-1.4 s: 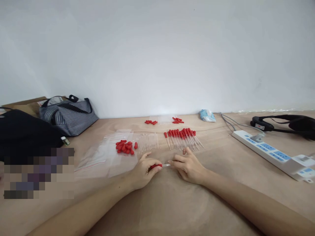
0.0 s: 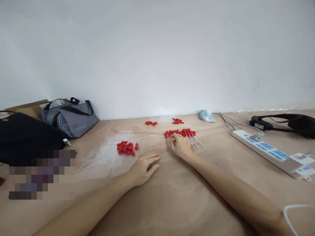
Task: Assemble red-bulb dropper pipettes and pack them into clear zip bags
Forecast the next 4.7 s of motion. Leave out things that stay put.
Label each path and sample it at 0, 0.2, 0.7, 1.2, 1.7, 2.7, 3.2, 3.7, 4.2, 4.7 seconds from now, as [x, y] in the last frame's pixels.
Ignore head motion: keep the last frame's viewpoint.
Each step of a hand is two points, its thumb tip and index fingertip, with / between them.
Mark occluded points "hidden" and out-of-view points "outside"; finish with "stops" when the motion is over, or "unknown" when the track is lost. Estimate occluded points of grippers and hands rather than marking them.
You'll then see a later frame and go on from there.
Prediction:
red rubber bulb: [136, 146] [136, 146] [136, 146] [135, 146] [152, 153] [159, 161] [158, 163] [157, 166] [159, 167] [181, 135]
clear glass pipette tube: hidden hidden hidden [156, 140] [159, 139] [169, 160] [168, 161] [168, 164] [166, 166] [187, 141]
left hand: [157, 165]/[161, 159] [157, 166]/[162, 159] [158, 166]/[162, 160] [137, 146]/[134, 148] [149, 155]/[150, 155] [158, 161]/[162, 163] [160, 163]/[162, 165] [160, 165]/[162, 167] [161, 167]/[163, 169] [157, 163]/[159, 155]
right hand: [174, 141]/[171, 139] [170, 140]/[169, 139] [165, 141]/[167, 142] [157, 141]/[160, 143] [161, 141]/[163, 141] [175, 162]/[170, 162] [178, 161]/[171, 163] [177, 165]/[171, 167] [169, 167]/[166, 169] [184, 143]/[182, 143]

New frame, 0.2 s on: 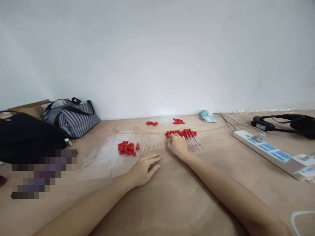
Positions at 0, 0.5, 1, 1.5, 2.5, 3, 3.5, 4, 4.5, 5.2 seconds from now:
red rubber bulb: [137, 146] [137, 146] [136, 145] [153, 153] [159, 161] [159, 163] [158, 166] [160, 167] [182, 135] [177, 133]
clear glass pipette tube: hidden hidden [157, 140] [160, 139] [170, 160] [169, 161] [169, 164] [167, 166] [188, 141] hidden
left hand: [158, 166]/[162, 159] [159, 166]/[162, 160] [138, 146]/[134, 148] [149, 155]/[151, 155] [159, 161]/[162, 163] [160, 163]/[163, 165] [161, 165]/[163, 167] [162, 167]/[164, 169] [158, 163]/[160, 155] [159, 164]/[163, 159]
right hand: [171, 140]/[169, 139] [166, 141]/[168, 142] [158, 141]/[160, 142] [162, 141]/[163, 141] [175, 162]/[171, 162] [179, 161]/[172, 163] [178, 165]/[171, 167] [170, 167]/[167, 169] [184, 143]/[183, 143] [177, 138]/[176, 137]

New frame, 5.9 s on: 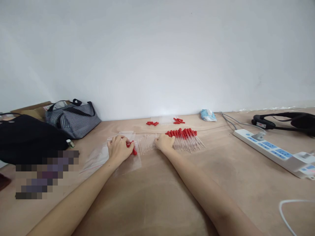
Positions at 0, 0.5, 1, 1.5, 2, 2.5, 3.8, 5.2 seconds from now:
red rubber bulb: [128, 144] [157, 158] [157, 159] [160, 159] [161, 162] [160, 166] [178, 132] hidden
clear glass pipette tube: [157, 140] [159, 139] [173, 160] [171, 160] [170, 162] [168, 165] hidden hidden
left hand: [134, 142]/[130, 144] [154, 159]/[155, 160] [159, 160]/[161, 158] [159, 160]/[163, 159] [162, 162]/[164, 165] [163, 165]/[164, 168] [161, 166]/[164, 159] [148, 152]/[148, 153]
right hand: [158, 138]/[160, 141] [162, 142]/[165, 144] [178, 161]/[181, 158] [173, 159]/[176, 161] [171, 162]/[174, 163] [171, 163]/[173, 167] [179, 136]/[179, 135] [169, 144]/[168, 144]

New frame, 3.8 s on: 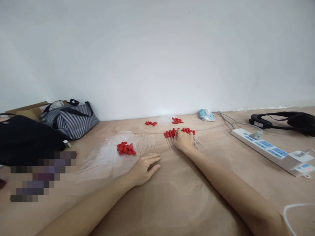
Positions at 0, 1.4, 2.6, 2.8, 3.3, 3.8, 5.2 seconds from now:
clear glass pipette tube: hidden [164, 141] [168, 161] [168, 163] [167, 165] [169, 161] hidden
left hand: [159, 166]/[162, 160] [146, 153]/[146, 153] [160, 163]/[163, 165] [161, 164]/[162, 167] [161, 167]/[163, 169] [157, 162]/[159, 154] [133, 145]/[128, 148]
right hand: [177, 136]/[178, 135] [167, 144]/[166, 144] [174, 163]/[169, 162] [174, 163]/[168, 162] [170, 165]/[170, 169] [170, 162]/[169, 163] [152, 141]/[155, 142]

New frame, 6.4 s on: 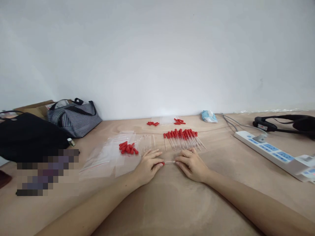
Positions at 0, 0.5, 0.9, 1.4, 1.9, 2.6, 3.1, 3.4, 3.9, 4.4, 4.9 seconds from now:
red rubber bulb: [162, 163] [162, 162] [159, 166] [160, 167] [168, 137] [166, 133] hidden hidden hidden hidden hidden
clear glass pipette tube: [171, 162] [171, 162] [170, 166] [169, 167] [175, 144] hidden hidden hidden hidden hidden hidden
red rubber bulb: hidden hidden hidden hidden hidden hidden [131, 145] [133, 143] [160, 164] [163, 162] [161, 166]
clear glass pipette tube: hidden hidden hidden hidden hidden hidden [152, 139] [155, 137] [174, 158] [172, 162] [170, 166]
left hand: [161, 164]/[165, 163] [162, 162]/[165, 165] [163, 166]/[164, 168] [163, 167]/[164, 169] [158, 163]/[160, 157] [158, 162]/[160, 158] [133, 144]/[130, 147] [135, 142]/[134, 145] [161, 165]/[164, 161] [162, 163]/[167, 163] [164, 167]/[165, 170]
right hand: [178, 163]/[174, 163] [177, 163]/[172, 163] [176, 166]/[172, 167] [172, 167]/[171, 171] [174, 145]/[173, 147] [164, 139]/[164, 139] [155, 141]/[156, 142] [158, 140]/[159, 141] [182, 161]/[173, 157] [177, 164]/[171, 162] [175, 166]/[169, 168]

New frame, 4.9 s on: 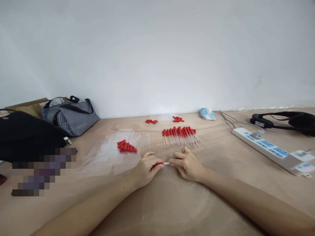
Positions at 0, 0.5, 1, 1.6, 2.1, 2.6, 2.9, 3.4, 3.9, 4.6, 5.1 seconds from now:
red rubber bulb: [159, 164] [159, 166] [170, 137] [177, 131] hidden hidden hidden hidden hidden hidden hidden
clear glass pipette tube: [168, 163] [167, 165] [178, 144] hidden hidden hidden hidden hidden hidden hidden hidden
red rubber bulb: hidden hidden hidden hidden hidden [124, 142] [138, 144] [155, 159] [160, 159] [159, 163] [161, 166]
clear glass pipette tube: hidden hidden hidden hidden hidden [149, 140] [164, 146] [171, 157] [169, 159] [169, 163] [167, 165]
left hand: [162, 164]/[164, 167] [163, 165]/[165, 169] [157, 161]/[159, 149] [159, 163]/[163, 157] [128, 139]/[124, 142] [126, 143]/[122, 146] [140, 145]/[137, 149] [158, 160]/[160, 156] [159, 160]/[163, 162] [162, 164]/[163, 167] [162, 165]/[164, 167]
right hand: [173, 164]/[168, 165] [169, 165]/[167, 168] [180, 147]/[176, 145] [177, 134]/[177, 135] [148, 138]/[151, 140] [150, 139]/[152, 142] [166, 149]/[168, 151] [175, 159]/[171, 157] [174, 160]/[169, 159] [174, 163]/[170, 165] [169, 164]/[168, 168]

